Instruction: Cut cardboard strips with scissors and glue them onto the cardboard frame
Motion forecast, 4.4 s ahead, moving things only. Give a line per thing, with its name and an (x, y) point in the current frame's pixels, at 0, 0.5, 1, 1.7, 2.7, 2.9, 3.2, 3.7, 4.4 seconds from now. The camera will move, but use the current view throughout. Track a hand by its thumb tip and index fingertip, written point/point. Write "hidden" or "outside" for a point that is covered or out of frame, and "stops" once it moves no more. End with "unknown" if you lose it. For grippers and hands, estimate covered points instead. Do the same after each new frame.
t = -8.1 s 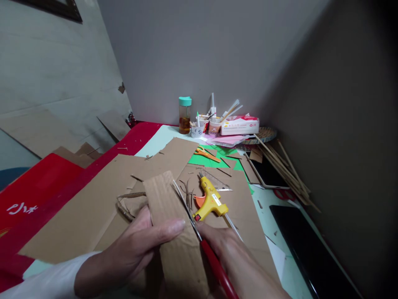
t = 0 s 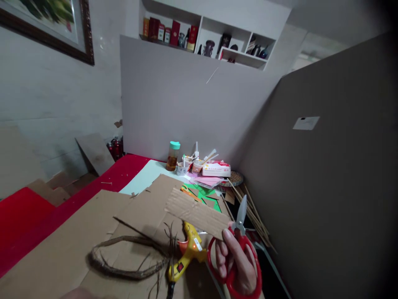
red-handled scissors: (239, 241) (237, 237) (248, 247) (206, 255) (193, 272) (191, 275) (190, 275) (191, 273) (191, 270)
brown cardboard strip: (199, 213) (195, 213) (207, 205) (165, 209) (163, 209) (160, 205) (165, 208) stops
right hand: (223, 226)/(222, 235) (225, 226)/(224, 237) (233, 232)/(227, 236) (189, 256)/(192, 246) (177, 282)/(184, 279) (171, 293)/(175, 282) (170, 293)/(173, 279) unknown

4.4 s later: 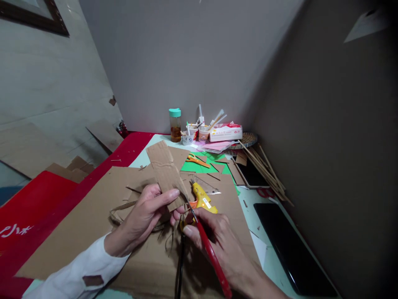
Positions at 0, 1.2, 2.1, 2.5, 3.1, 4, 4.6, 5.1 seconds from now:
red-handled scissors: (200, 226) (201, 229) (199, 234) (200, 232) (201, 231) (199, 240) (200, 239) (199, 236)
brown cardboard strip: (167, 176) (171, 184) (176, 196) (178, 199) (179, 203) (184, 221) (184, 227) (185, 227)
left hand: (183, 190)/(184, 198) (186, 196)/(185, 203) (185, 199)/(185, 203) (188, 202)/(193, 206) (190, 205)/(195, 206) (186, 200)/(188, 199) (187, 201)/(190, 203) (188, 200)/(191, 206)
right hand: (182, 227)/(183, 226) (182, 222)/(184, 237) (178, 231)/(184, 214) unknown

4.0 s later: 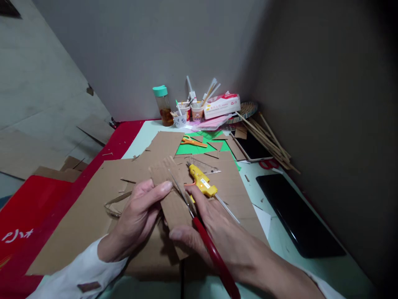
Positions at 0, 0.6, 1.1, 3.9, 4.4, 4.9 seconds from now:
red-handled scissors: (197, 223) (197, 221) (197, 218) hidden outside outside
brown cardboard strip: (176, 206) (176, 212) (177, 212) outside outside (150, 288)
left hand: (175, 184)/(179, 183) (177, 185)/(181, 186) (178, 184)/(182, 190) outside (227, 289)/(223, 280) (180, 207)/(210, 277)
right hand: (169, 230)/(178, 199) (168, 226)/(179, 188) (173, 217)/(180, 195) unknown

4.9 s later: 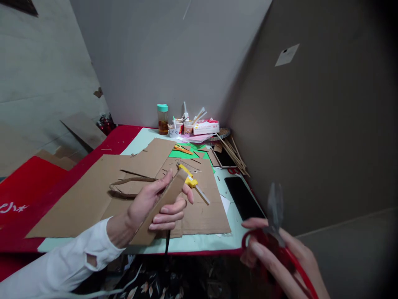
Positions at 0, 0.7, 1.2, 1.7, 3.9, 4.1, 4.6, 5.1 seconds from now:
red-handled scissors: (243, 229) (208, 157) (195, 173) (192, 180) (185, 190) (184, 189) (182, 191) (182, 194)
brown cardboard strip: (162, 208) (170, 164) (162, 164) (146, 163) (150, 162) (149, 161) (152, 163) hidden
left hand: (180, 173)/(193, 200) (153, 150)/(163, 157) (168, 162)/(161, 171) (149, 159)/(145, 165) (152, 157)/(150, 156) (153, 157)/(153, 153) (156, 160)/(153, 157) unknown

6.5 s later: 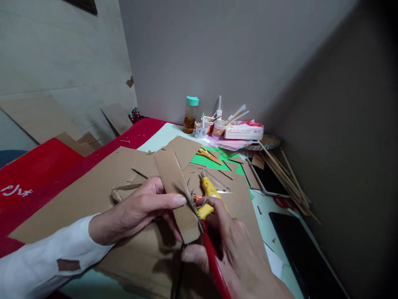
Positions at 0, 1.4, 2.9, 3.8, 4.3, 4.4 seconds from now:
red-handled scissors: (205, 235) (205, 240) (252, 198) (225, 212) (212, 232) (211, 233)
brown cardboard strip: (177, 196) (180, 199) hidden (183, 178) (162, 157) (164, 158)
left hand: (189, 199)/(204, 184) (187, 208)/(192, 210) unknown
right hand: (175, 245)/(194, 204) (184, 235)/(191, 193) (223, 200)/(228, 176) (196, 215)/(203, 208) (195, 247)/(197, 208) (191, 247)/(194, 209)

